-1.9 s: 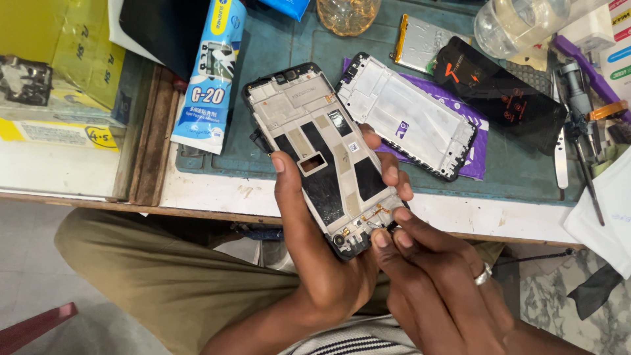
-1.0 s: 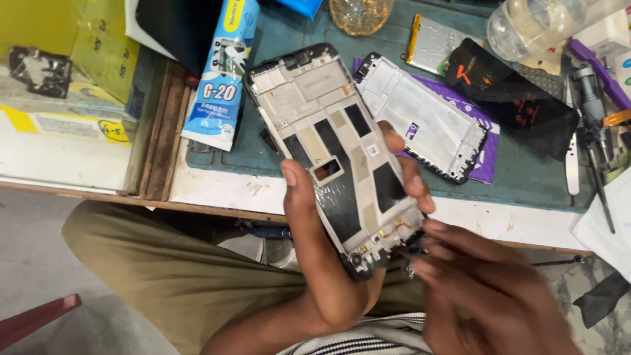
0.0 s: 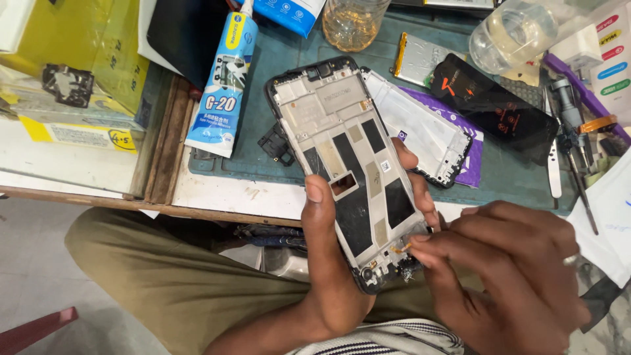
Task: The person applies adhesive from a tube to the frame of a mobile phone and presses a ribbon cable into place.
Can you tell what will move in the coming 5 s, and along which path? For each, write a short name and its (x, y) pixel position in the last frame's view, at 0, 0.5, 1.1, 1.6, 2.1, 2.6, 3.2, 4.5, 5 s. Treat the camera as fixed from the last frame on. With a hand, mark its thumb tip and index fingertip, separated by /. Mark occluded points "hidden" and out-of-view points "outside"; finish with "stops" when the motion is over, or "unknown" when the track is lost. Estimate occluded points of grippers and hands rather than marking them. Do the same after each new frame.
phone chassis with black pads: (349, 174) (351, 174) (359, 172) (367, 175) (328, 148) (273, 59) (282, 62) stops
small orange ribbon cable: (401, 248) (402, 245) (398, 227) (429, 219) (460, 212) (492, 204) hidden (456, 238) (472, 222)
small metal blade: hidden hidden hidden (410, 218) hidden hidden hidden (496, 215) (483, 209)
left hand: (298, 177)/(410, 165) (308, 175)/(409, 162) (319, 176)/(411, 169) (337, 180)/(406, 167) (302, 141)/(360, 122) (317, 51)/outside (336, 47)/outside (464, 249)/(453, 232) (430, 225)/(414, 234)
right hand: (418, 246)/(428, 235) (408, 248)/(423, 228) (400, 249)/(412, 230) (412, 251)/(420, 237) (475, 234)/(495, 225) (505, 218)/(484, 215) (497, 205)/(477, 208) (441, 225)/(473, 227) (501, 219)/(483, 215)

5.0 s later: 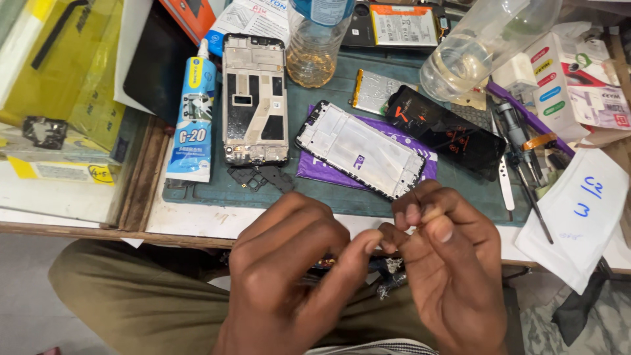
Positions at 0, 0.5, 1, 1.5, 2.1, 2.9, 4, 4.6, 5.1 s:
silver phone frame with black rim: (362, 152) (362, 152) (362, 152) (362, 152) (362, 152) (362, 152) (362, 152) (362, 152) (353, 141)
small orange ribbon cable: (418, 229) (408, 220) (404, 233) hidden hidden (419, 181) (400, 176) (411, 169) (419, 165)
small metal blade: (419, 216) (413, 213) (408, 210) (466, 183) (463, 185) hidden hidden hidden hidden
black phone screen with orange print: (445, 132) (445, 132) (445, 132) (438, 124) (432, 128) stops
left hand: (369, 233)/(354, 242) (392, 251)/(377, 187) (395, 239)/(371, 170) (393, 260)/(371, 236) (427, 324)/(444, 308) (407, 217)/(397, 191) (394, 204)/(387, 187) (393, 204)/(384, 190) (393, 197)/(379, 191)
right hand: (440, 223)/(428, 222) (430, 214)/(418, 220) (419, 238)/(414, 236) (471, 195)/(482, 163) (431, 284)/(412, 281) (431, 179)/(435, 160) (408, 174)/(419, 152) (421, 164)/(430, 146) (432, 161)/(438, 146)

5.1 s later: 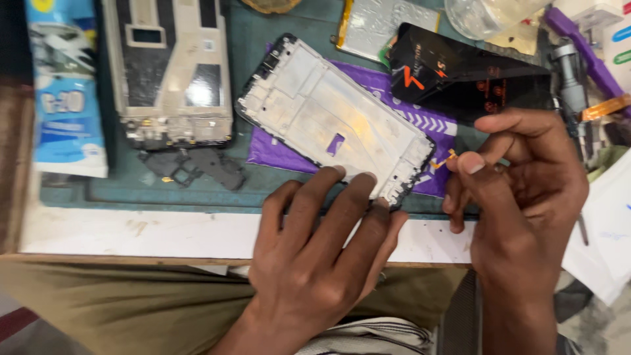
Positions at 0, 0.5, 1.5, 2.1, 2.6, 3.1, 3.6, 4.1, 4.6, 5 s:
silver phone frame with black rim: (337, 121) (360, 105) (345, 103) (341, 91) (352, 101) (350, 95) (334, 92) (332, 96) stops
small orange ribbon cable: (445, 160) (460, 147) (439, 156) (426, 168) (415, 176) (409, 161) (408, 171) (375, 173) (366, 172) (372, 172)
left hand: (395, 215)/(374, 207) (395, 219)/(379, 213) (365, 221)/(364, 201) (370, 208)/(361, 183) (386, 220)/(372, 200) (360, 229)/(369, 190) (342, 220)/(328, 179) (346, 215)/(332, 167) (337, 207)/(325, 169) (333, 211)/(324, 176)
right hand: (469, 157)/(485, 130) (484, 142)/(511, 108) (458, 149)/(485, 115) (427, 158)/(447, 141) (430, 168)/(431, 160) (424, 162)/(430, 147) (416, 193)/(424, 160) (384, 196)/(386, 161) (373, 194)/(379, 156) (383, 190)/(384, 153)

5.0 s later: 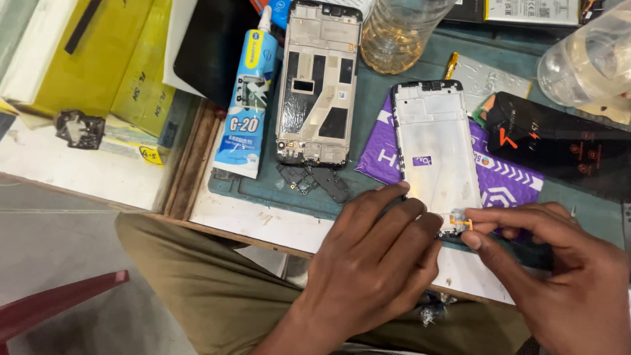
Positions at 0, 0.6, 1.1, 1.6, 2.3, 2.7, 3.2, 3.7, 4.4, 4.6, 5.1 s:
small orange ribbon cable: (461, 222) (462, 221) (443, 222) (442, 222) (439, 222) (441, 223) (443, 224) (442, 224) (442, 226) (445, 224) (474, 219)
left hand: (431, 246)/(433, 217) (430, 243)/(431, 199) stops
right hand: (470, 240)/(475, 208) (470, 242)/(475, 213) (449, 239)/(457, 207) (448, 238)/(454, 207) (450, 239)/(453, 208) (450, 240)/(453, 209) (451, 242)/(455, 211) (448, 239)/(454, 208) (448, 241)/(452, 211) (454, 242)/(459, 213) (481, 235)/(493, 210)

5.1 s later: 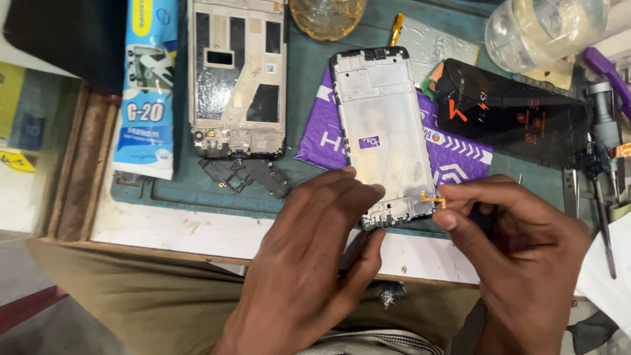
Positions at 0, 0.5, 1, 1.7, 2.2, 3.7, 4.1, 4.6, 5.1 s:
silver phone frame with black rim: (385, 138) (383, 138) (378, 139) (373, 140) (374, 143) (373, 143) (371, 144) (373, 148) (371, 142)
small orange ribbon cable: (433, 199) (440, 196) (402, 217) (392, 214) (396, 214) (394, 209) (393, 208) (394, 218) (393, 215)
left hand: (377, 237)/(374, 190) (373, 239)/(372, 190) (369, 238)/(366, 191) (363, 238)/(367, 201) (363, 258)/(373, 205) (371, 242)/(381, 215) (378, 246)/(382, 215) (367, 244)/(382, 215) (368, 243)/(377, 219)
right hand: (440, 215)/(452, 188) (446, 209)/(459, 186) (411, 236)/(422, 211) (404, 234)/(413, 208) (403, 232)/(411, 205) (411, 231)/(420, 211) (407, 229)/(411, 211) (423, 258)/(407, 230) (438, 260)/(421, 240)

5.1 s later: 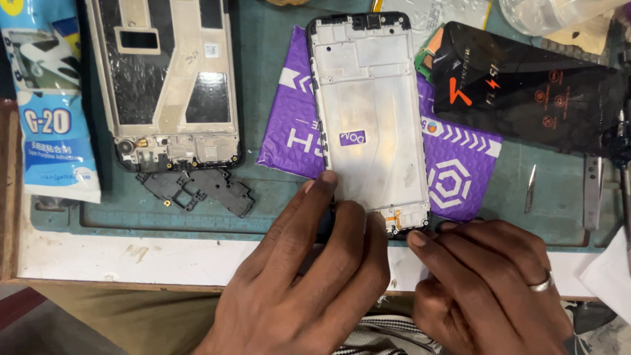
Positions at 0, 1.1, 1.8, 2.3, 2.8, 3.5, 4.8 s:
silver phone frame with black rim: (368, 125) (370, 124) (377, 126) (380, 133) (383, 139) (391, 125) (428, 199)
small metal blade: (530, 188) (530, 188) (530, 188) (530, 188) (530, 188) (530, 188) (545, 189)
left hand: (362, 251)/(374, 224) (350, 259)/(380, 223) (343, 261)/(373, 215) (357, 272)/(378, 223) (352, 269)/(384, 225) (349, 251)/(383, 214) (395, 299)/(438, 253)
right hand: (443, 262)/(425, 240) (419, 247)/(410, 219) (424, 246)/(418, 215) (432, 255)/(419, 217) (426, 260)/(414, 226) (460, 239)/(489, 217) (544, 220)/(560, 208)

